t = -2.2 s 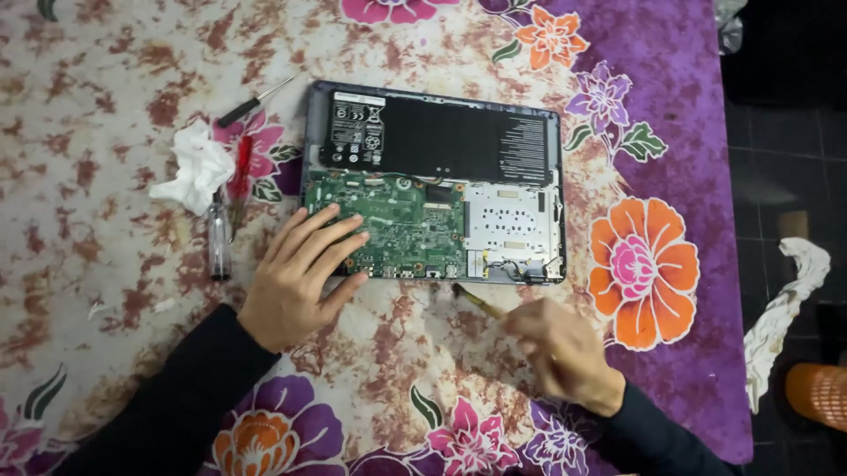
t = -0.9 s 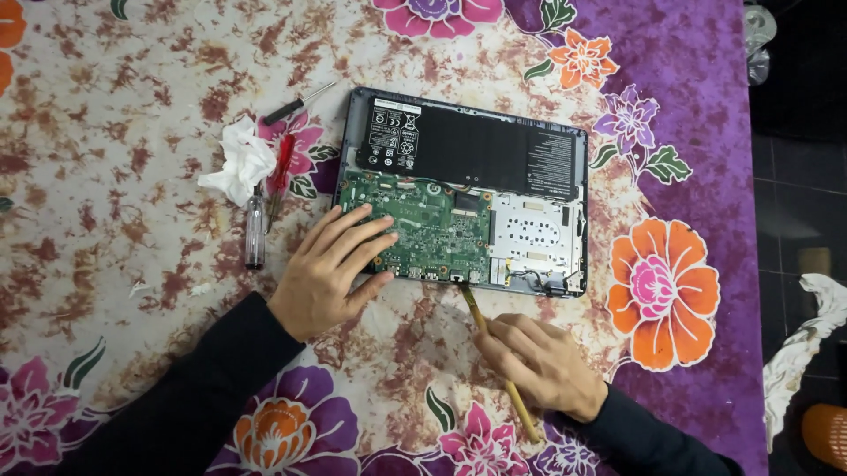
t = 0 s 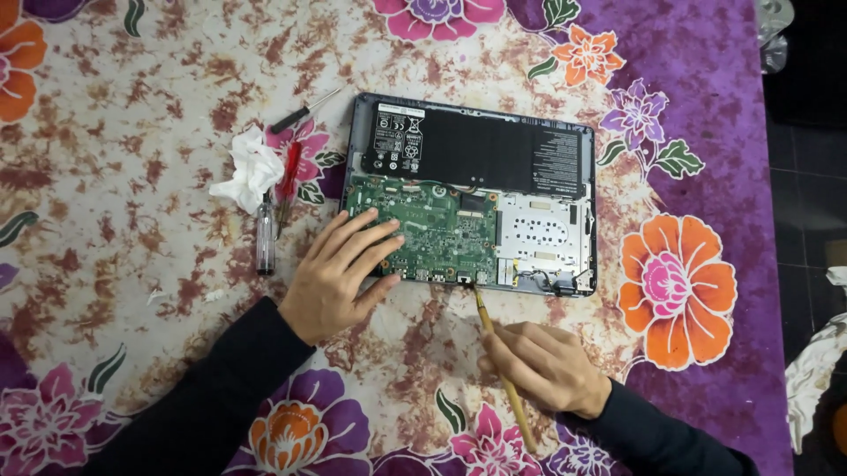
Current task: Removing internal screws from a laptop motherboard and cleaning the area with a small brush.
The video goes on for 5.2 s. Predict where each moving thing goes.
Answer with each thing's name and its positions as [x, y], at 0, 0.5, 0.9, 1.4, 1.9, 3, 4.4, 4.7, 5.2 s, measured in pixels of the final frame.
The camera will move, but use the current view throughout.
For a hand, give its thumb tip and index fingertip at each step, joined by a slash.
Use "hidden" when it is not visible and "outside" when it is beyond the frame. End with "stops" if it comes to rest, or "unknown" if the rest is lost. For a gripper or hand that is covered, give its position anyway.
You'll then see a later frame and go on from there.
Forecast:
small wooden-handled brush: [504, 369] [511, 362] [517, 367] [521, 349] [493, 363] [485, 363] [466, 361] [450, 354] [439, 353]
right hand: [485, 354]/[489, 336] [499, 354]/[490, 340] [506, 356]/[499, 342] [512, 350]/[496, 332] [475, 355]/[475, 343] [476, 360]/[466, 341] [450, 359]/[449, 339] [437, 359]/[436, 335] [425, 355]/[428, 339]

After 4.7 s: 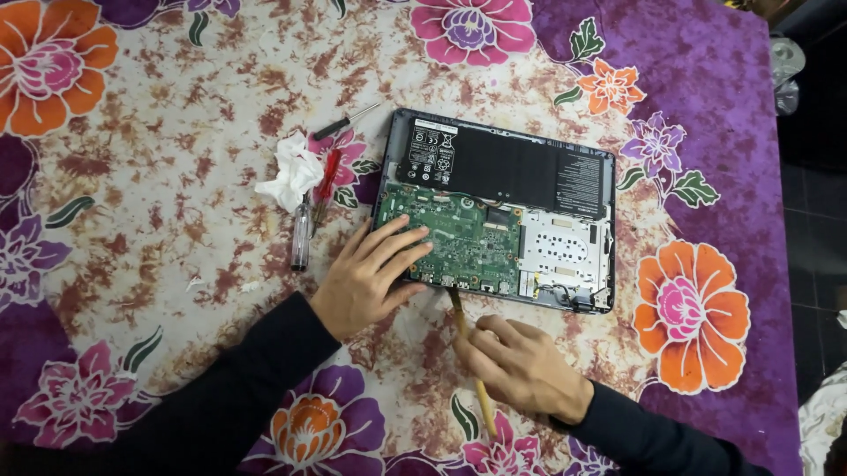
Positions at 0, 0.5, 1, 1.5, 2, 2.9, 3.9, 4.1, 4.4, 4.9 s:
small wooden-handled brush: [472, 361] [461, 359] [458, 361] [454, 367] [447, 364] [432, 354] [436, 251] [431, 249] [425, 244] [424, 218]
left hand: [426, 284]/[431, 244] [424, 285]/[429, 244] [423, 285]/[429, 244] [422, 290]/[418, 231] [423, 292]/[418, 228] [420, 296]/[374, 200] stops
right hand: [460, 365]/[459, 342] [448, 360]/[451, 345] [446, 363]/[445, 353] [439, 364]/[436, 349] [437, 365]/[428, 343] [420, 358]/[414, 341] [412, 258]/[402, 267] [408, 252]/[401, 264] [400, 250]/[393, 262] [410, 218]/[394, 239]

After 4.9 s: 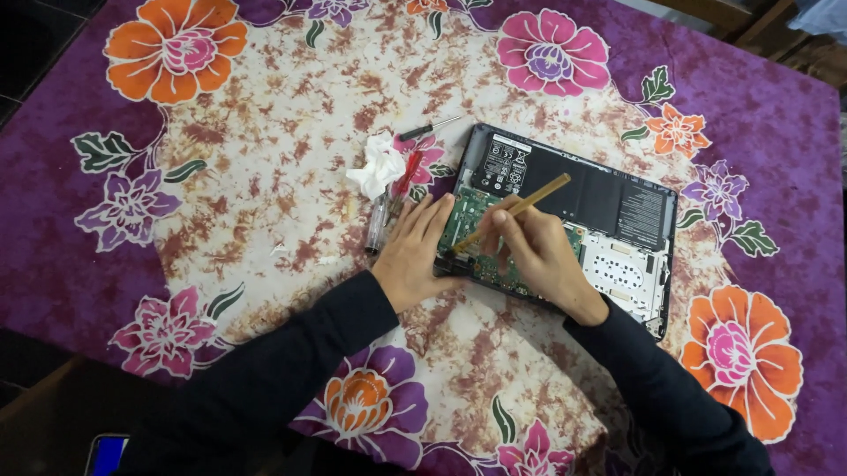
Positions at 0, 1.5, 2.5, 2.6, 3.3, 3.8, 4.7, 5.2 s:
small wooden-handled brush: [508, 214] [495, 200] [493, 181] [493, 179] [486, 173] [492, 166] [514, 172] [510, 182]
right hand: [496, 212]/[476, 231] [475, 201]/[466, 219] [473, 182]/[470, 194] [471, 183]/[469, 192] [465, 176]/[462, 194] [474, 169]/[472, 182] [508, 163]/[485, 181] [490, 178]/[481, 188]

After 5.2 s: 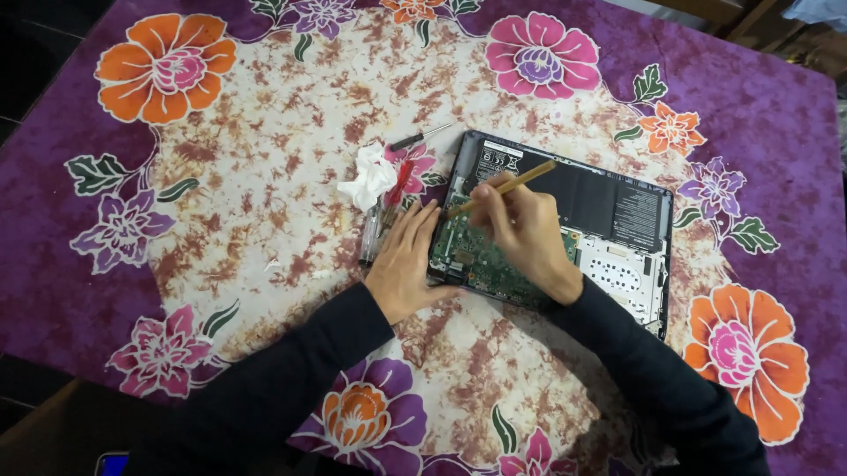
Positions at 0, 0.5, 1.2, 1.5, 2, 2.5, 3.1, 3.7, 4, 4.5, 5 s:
small wooden-handled brush: [499, 190] [460, 180] [423, 171] [397, 143] [417, 139] [452, 145] [483, 134] [489, 147] [502, 156] [521, 152] [551, 141]
right hand: [479, 188]/[471, 197] [440, 193]/[446, 207] [413, 187]/[432, 193] [389, 165]/[410, 175] [400, 156]/[414, 168] [435, 153]/[446, 170] [461, 138]/[465, 154] [468, 154]/[470, 169] [486, 161]/[493, 186] [496, 159]/[508, 186] [531, 135]/[528, 153]

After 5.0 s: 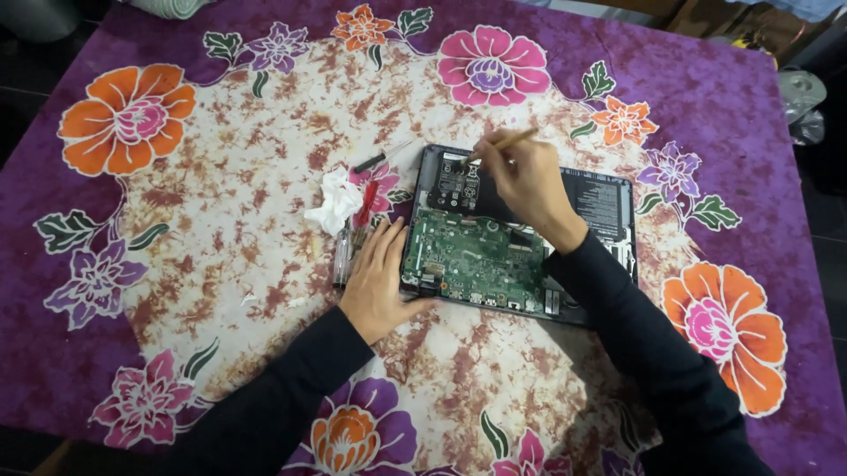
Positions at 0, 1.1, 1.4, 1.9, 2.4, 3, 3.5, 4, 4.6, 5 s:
small wooden-handled brush: [498, 147] [456, 141] [468, 130] [462, 125] [466, 123] [492, 116] [530, 108] [572, 118] [593, 125] [565, 166]
right hand: [477, 143]/[478, 161] [437, 143]/[439, 168] [452, 131]/[449, 143] [442, 130]/[442, 135] [449, 126]/[450, 132] [479, 125]/[494, 140] [514, 110]/[520, 132] [556, 116]/[560, 137] [580, 124]/[592, 146] [542, 166]/[535, 182]

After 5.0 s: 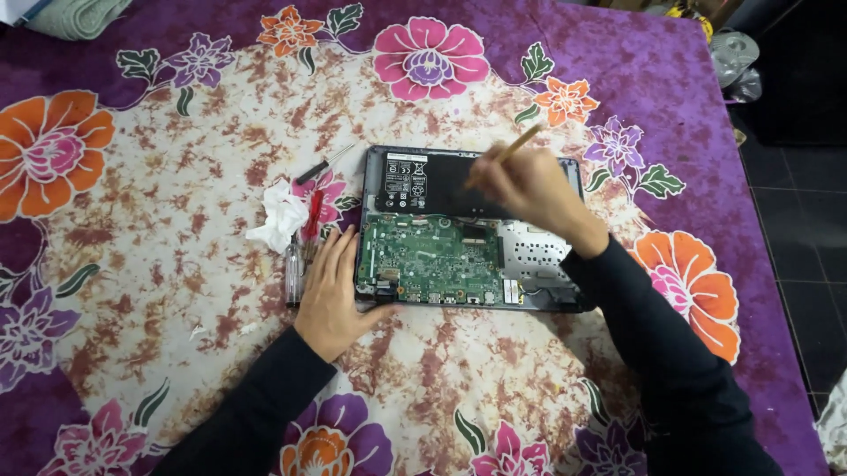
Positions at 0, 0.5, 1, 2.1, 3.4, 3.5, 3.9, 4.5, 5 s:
small wooden-handled brush: [502, 156] [429, 182] [392, 199] [377, 262] [379, 275] [379, 278] [379, 285] [382, 285] [403, 307]
right hand: [478, 159]/[475, 176] [407, 186]/[396, 184] [377, 206]/[391, 223] [353, 275]/[358, 283] [354, 287]/[362, 289] [360, 288]/[375, 294] [361, 290]/[376, 296] [364, 293]/[375, 298] [399, 312]/[382, 312]

